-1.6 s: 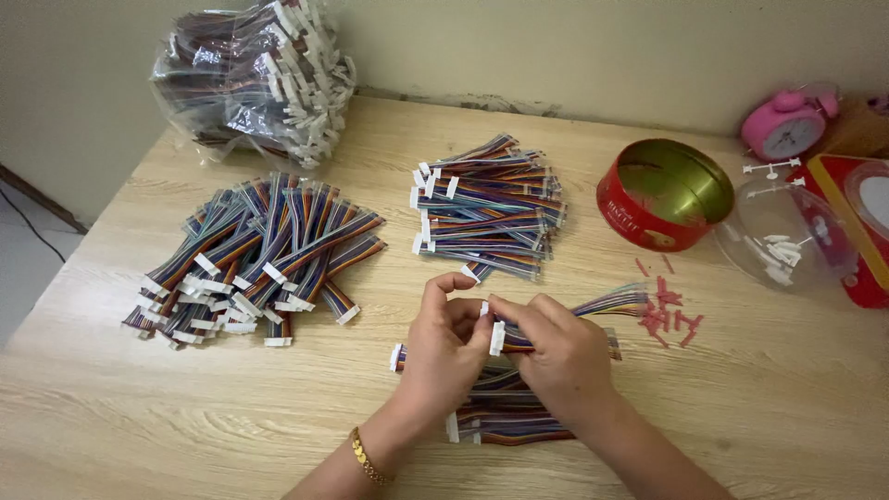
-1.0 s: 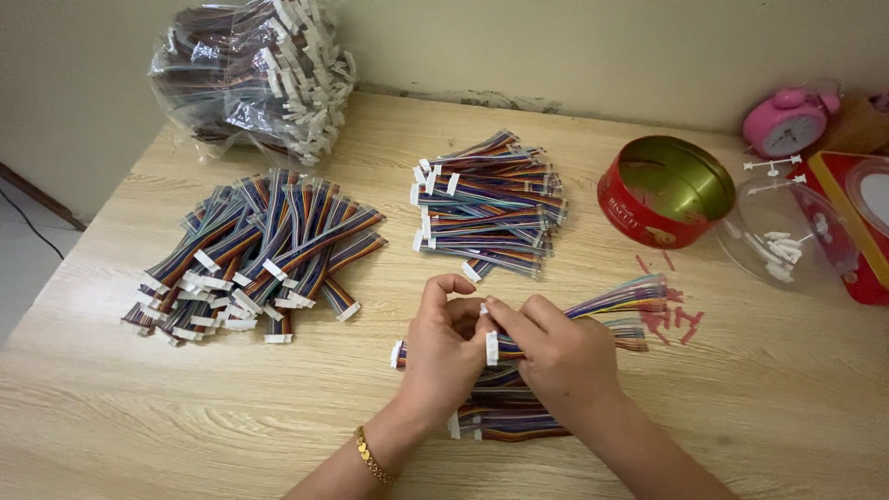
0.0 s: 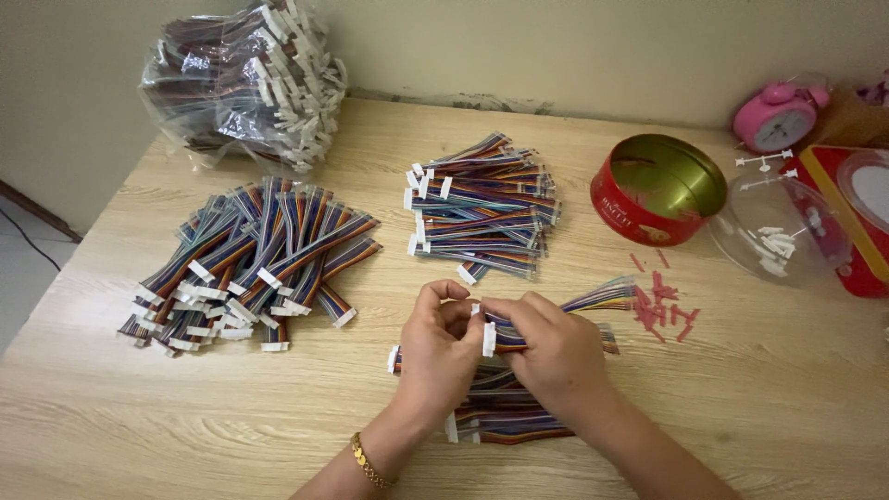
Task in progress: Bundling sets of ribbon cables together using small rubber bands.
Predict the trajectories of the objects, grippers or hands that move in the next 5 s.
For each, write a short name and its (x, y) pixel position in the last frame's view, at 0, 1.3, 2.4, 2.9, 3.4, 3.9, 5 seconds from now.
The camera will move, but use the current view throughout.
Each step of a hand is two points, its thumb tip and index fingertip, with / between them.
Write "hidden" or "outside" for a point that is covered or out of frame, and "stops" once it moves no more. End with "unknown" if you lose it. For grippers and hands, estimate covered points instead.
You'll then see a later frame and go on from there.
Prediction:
rainbow ribbon cable with wide white connector: (550, 339) (554, 334) (551, 337) (556, 332) (573, 326) (581, 336) (567, 335)
rainbow ribbon cable: (558, 306) (553, 303) (552, 304) (554, 304) (547, 303) (538, 303) (537, 304)
left hand: (482, 312)/(468, 295) (481, 313)/(484, 297) (484, 320)/(489, 293) (484, 313)/(491, 292) (477, 306)/(483, 289) (495, 327)/(506, 309) (486, 317)/(497, 314)
right hand: (508, 349)/(487, 300) (523, 348)/(487, 301) (512, 351)/(486, 304) (505, 345)/(491, 301) (513, 320)/(524, 311) (515, 335)/(526, 332) (514, 331)/(530, 331)

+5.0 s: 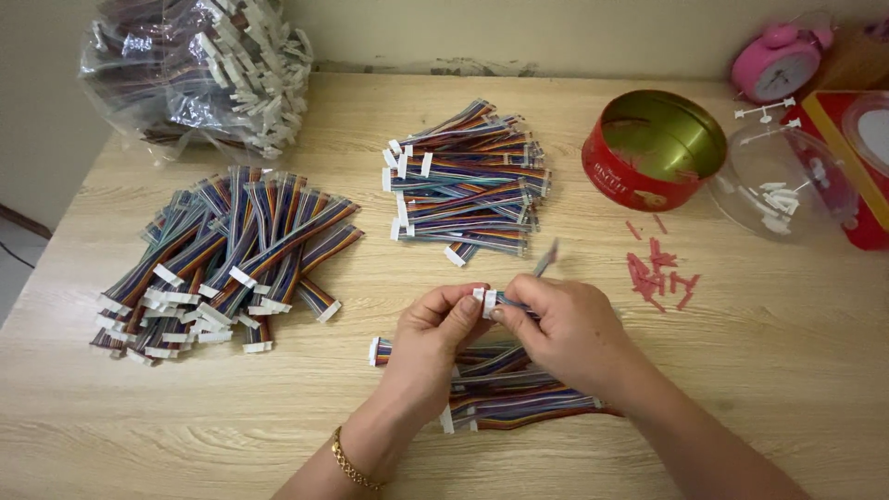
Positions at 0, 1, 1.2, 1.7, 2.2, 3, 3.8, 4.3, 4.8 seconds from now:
rainbow ribbon cable with wide white connector: (556, 312) (575, 321) (581, 348) (601, 365) (619, 316) (727, 247) (659, 225) (551, 297) (528, 280)
rainbow ribbon cable: (524, 281) (520, 302) (516, 331) (522, 324) (513, 321) stops
rainbow ribbon cable: hidden hidden hidden hidden (461, 217) (494, 241) (513, 250) (501, 253) (507, 246)
left hand: (470, 299)/(483, 294) (507, 309)/(504, 294) (492, 331)/(494, 317) (512, 365)/(511, 351) (406, 204)/(383, 206) (424, 215)/(414, 217) (446, 252)/(459, 246) (445, 254)/(455, 250) (459, 262)/(466, 253)
right hand: (500, 312)/(518, 311) (508, 318)/(515, 313) (530, 356)/(535, 357) (537, 382)/(535, 364) (575, 296)/(573, 309) (668, 235)/(685, 236) (620, 211)/(626, 213) (506, 260)/(496, 256) (510, 274)/(460, 222)

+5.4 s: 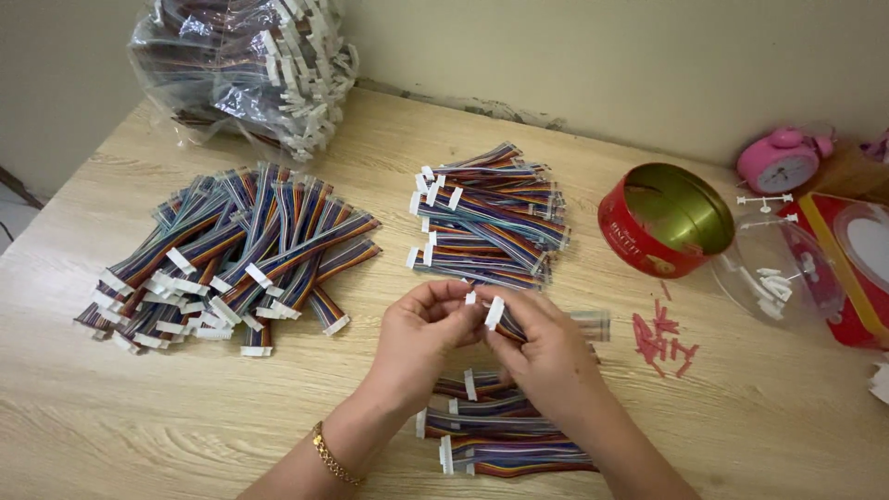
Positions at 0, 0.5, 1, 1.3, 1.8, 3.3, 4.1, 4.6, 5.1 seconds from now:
rainbow ribbon cable with wide white connector: (542, 340) (538, 346) (526, 354) (531, 352) (536, 348) (577, 354) (714, 337) (684, 338) (697, 331)
rainbow ribbon cable: (542, 314) (563, 307) (559, 321) (551, 318) (549, 316) (550, 330) (505, 402) stops
rainbow ribbon cable: hidden hidden hidden hidden hidden hidden (498, 199) (530, 237) (519, 296)
left hand: (473, 304)/(471, 292) (477, 314)/(480, 295) (478, 322)/(465, 290) (473, 339)/(460, 287) (473, 313)/(458, 288) (490, 323)/(496, 307) (467, 200)/(455, 176) (474, 236)/(458, 226) (461, 291)/(458, 271)
right hand: (484, 333)/(480, 289) (493, 355)/(481, 293) (503, 356)/(471, 303) (495, 363)/(472, 302) (489, 353)/(480, 301) (516, 336)/(531, 342) (673, 322)/(671, 311) (631, 336)/(652, 329) (646, 318)/(656, 316)

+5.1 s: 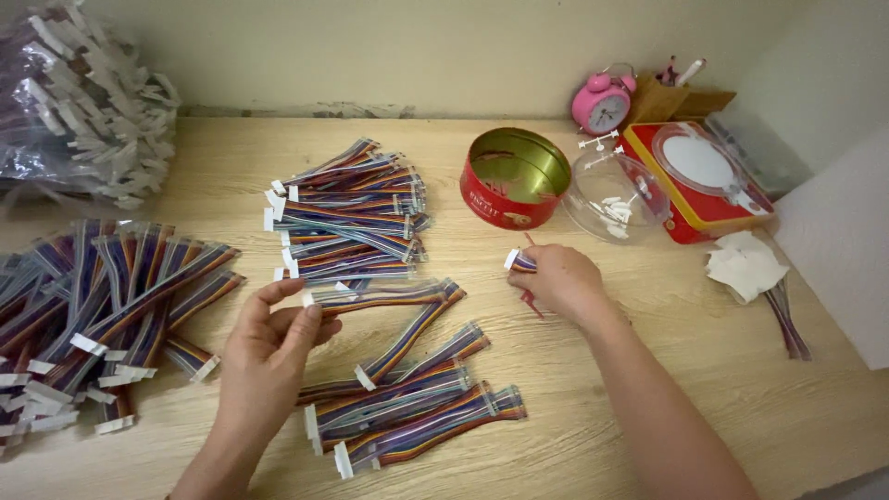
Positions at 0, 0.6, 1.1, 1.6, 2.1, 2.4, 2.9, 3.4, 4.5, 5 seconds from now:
rainbow ribbon cable with wide white connector: (556, 274) (546, 290) (475, 327) (448, 339) (426, 352) (410, 337) (397, 351) (396, 343) (386, 364) (392, 354)
rainbow ribbon cable: (378, 294) (377, 294) (370, 294) (371, 300) (375, 309) (389, 305) (392, 313) (390, 316) (411, 328) (405, 319)
left hand: (312, 309)/(308, 289) (317, 314)/(320, 298) (310, 314)/(314, 300) (313, 320)/(318, 303) (317, 323)/(323, 305) (320, 324)/(327, 306) (325, 331)/(325, 312) (314, 327)/(313, 314) (326, 350)/(306, 325) (326, 339)/(294, 319)
right hand: (511, 275)/(522, 270) (505, 268)/(508, 270) (421, 290)/(414, 297) (413, 285)/(401, 289) (368, 329)/(359, 292) (361, 343)/(349, 305) (374, 355)/(320, 313) (337, 354)/(324, 314) (343, 381)/(317, 336) (350, 375)/(320, 322)

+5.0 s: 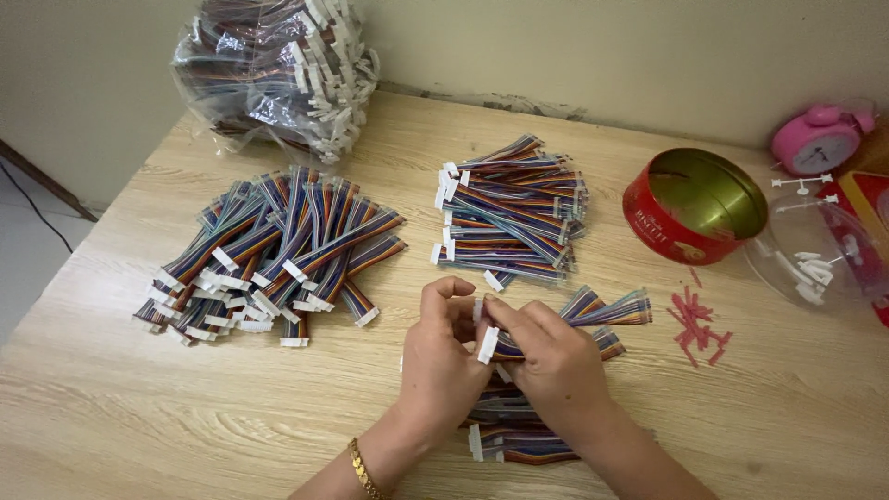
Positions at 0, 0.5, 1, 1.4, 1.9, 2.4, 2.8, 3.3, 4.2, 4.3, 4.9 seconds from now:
rainbow ribbon cable with wide white connector: (549, 346) (553, 345) (547, 351) (550, 355) (553, 350) (567, 332) (567, 343) (601, 346) (724, 298) (785, 304) (747, 335)
rainbow ribbon cable: (569, 317) (567, 315) (572, 317) (569, 318) (570, 317) (574, 309) (576, 315) (563, 313) (540, 331) (549, 326) (549, 326)
left hand: (487, 314)/(466, 287) (488, 314)/(470, 288) (484, 317)/(465, 294) (485, 317)/(470, 298) (488, 313)/(471, 297) (487, 307)/(499, 295) (491, 311)/(498, 302) (489, 315)/(502, 306) (475, 329)/(471, 322) (456, 310)/(440, 307) (542, 366)/(518, 310)
right hand: (500, 353)/(491, 297) (505, 366)/(495, 301) (506, 358)/(490, 309) (507, 357)/(490, 311) (500, 358)/(491, 305) (510, 343)/(512, 293) (513, 353)/(504, 293) (528, 334)/(550, 340) (663, 294)/(681, 284) (728, 286)/(742, 278) (679, 310)/(680, 315)

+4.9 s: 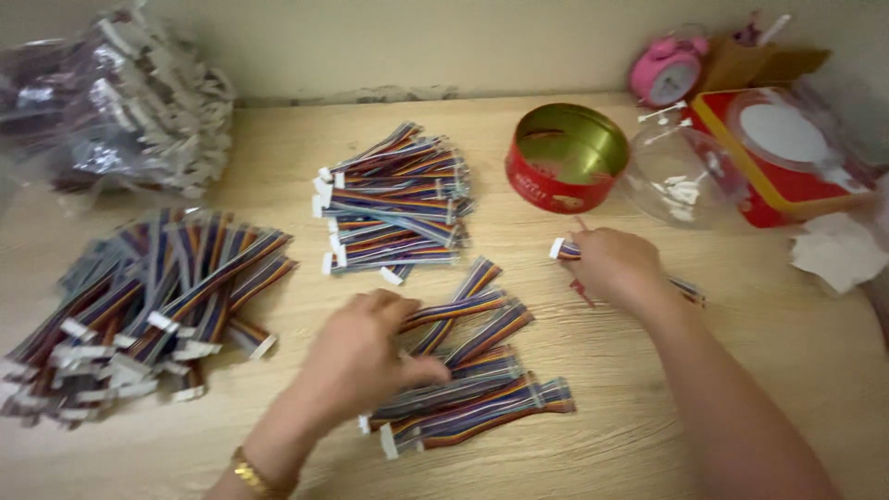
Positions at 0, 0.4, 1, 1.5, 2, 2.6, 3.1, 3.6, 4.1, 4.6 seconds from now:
rainbow ribbon cable with wide white connector: (628, 271) (591, 270) (604, 317) (564, 393) (562, 390) (609, 434) (606, 359) (549, 355) (555, 356) (542, 375)
rainbow ribbon cable: (447, 310) (436, 319) (422, 376) (432, 381) (441, 391) hidden hidden hidden hidden hidden
bunch of rainbow ribbon cables: (461, 389) (461, 389) (449, 391) (447, 383) (456, 392) (452, 405) (287, 281) (198, 285) (94, 290) (94, 290)
rainbow ribbon cable: hidden hidden hidden hidden hidden hidden hidden hidden (377, 183) (431, 295)
left hand: (438, 357)/(411, 305) (410, 355)/(410, 313) (375, 395)/(372, 340) (370, 374)/(325, 330) (393, 390)/(364, 341) (449, 493)/(398, 366) (244, 331)/(242, 318) (218, 260)/(154, 205) (328, 203)/(310, 197) (370, 291)/(351, 287)
right hand: (567, 263)/(571, 267) (548, 262)/(553, 257) (562, 306)/(568, 295) (502, 342)/(500, 334) (509, 337)/(504, 327) (578, 382)/(568, 381) (579, 301)/(568, 304) (509, 306)/(500, 301) (522, 300)/(509, 302) (506, 335)/(497, 323)

